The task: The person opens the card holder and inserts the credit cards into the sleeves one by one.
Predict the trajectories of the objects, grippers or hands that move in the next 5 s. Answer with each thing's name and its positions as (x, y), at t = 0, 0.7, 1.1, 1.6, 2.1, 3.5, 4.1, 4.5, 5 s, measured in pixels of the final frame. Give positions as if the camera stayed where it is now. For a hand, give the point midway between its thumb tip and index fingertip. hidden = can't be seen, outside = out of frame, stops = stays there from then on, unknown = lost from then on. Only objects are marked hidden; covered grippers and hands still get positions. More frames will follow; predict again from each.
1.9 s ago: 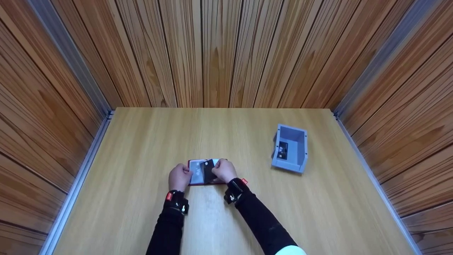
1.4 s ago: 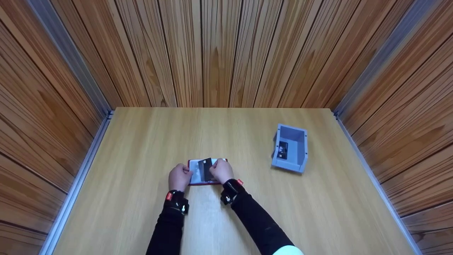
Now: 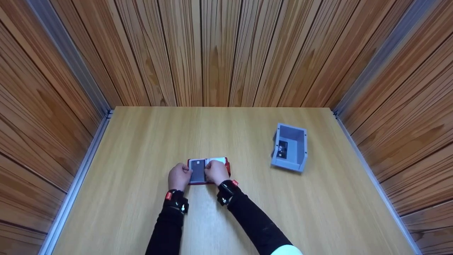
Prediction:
right hand: (210, 172) (208, 171) (208, 171) (218, 164) (220, 166) (220, 160) (210, 165) (208, 167) (206, 171)

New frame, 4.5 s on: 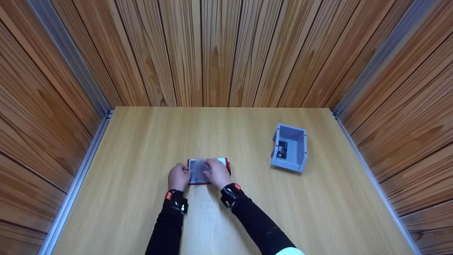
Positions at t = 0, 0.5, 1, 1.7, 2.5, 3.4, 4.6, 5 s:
right hand: (208, 168) (206, 172) (206, 172) (210, 167) (288, 141) (286, 155) stops

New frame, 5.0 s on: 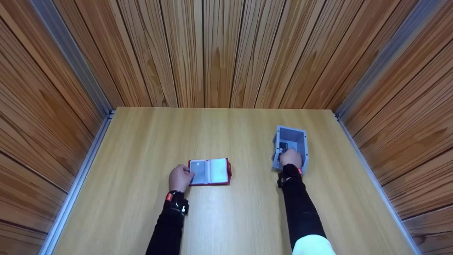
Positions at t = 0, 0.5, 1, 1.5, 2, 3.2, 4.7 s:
black credit card with white print: (283, 148) (283, 148) (283, 148) (286, 146) (284, 138) (223, 155) (212, 169)
right hand: (288, 156) (290, 153) (290, 151) (297, 147) (293, 139) (234, 153) (221, 166)

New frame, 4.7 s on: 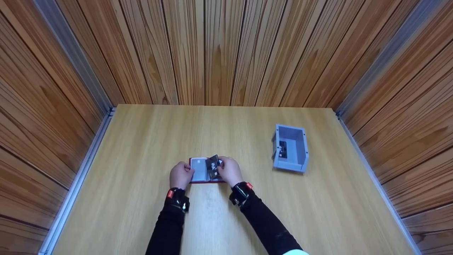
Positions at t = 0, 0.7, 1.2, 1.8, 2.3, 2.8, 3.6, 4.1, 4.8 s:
black credit card with white print: (213, 166) (212, 166) (210, 168) (205, 169) (203, 169) (201, 170) stops
right hand: (222, 163) (221, 163) (219, 164) (215, 165) (214, 167) (212, 168) (209, 170) (209, 170) (226, 160)

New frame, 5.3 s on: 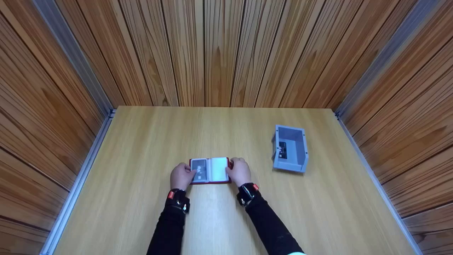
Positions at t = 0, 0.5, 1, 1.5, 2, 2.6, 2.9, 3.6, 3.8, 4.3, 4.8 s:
red card holder: (210, 171) (211, 171) (210, 170) (214, 170) (221, 164) (220, 164) (220, 165) (220, 169) stops
black credit card with white print: (200, 170) (200, 170) (200, 170) (205, 161) hidden hidden hidden hidden hidden hidden hidden
left hand: (196, 172) (195, 171) (196, 173) (207, 163) (226, 168) (231, 173) (231, 174) (217, 171) stops

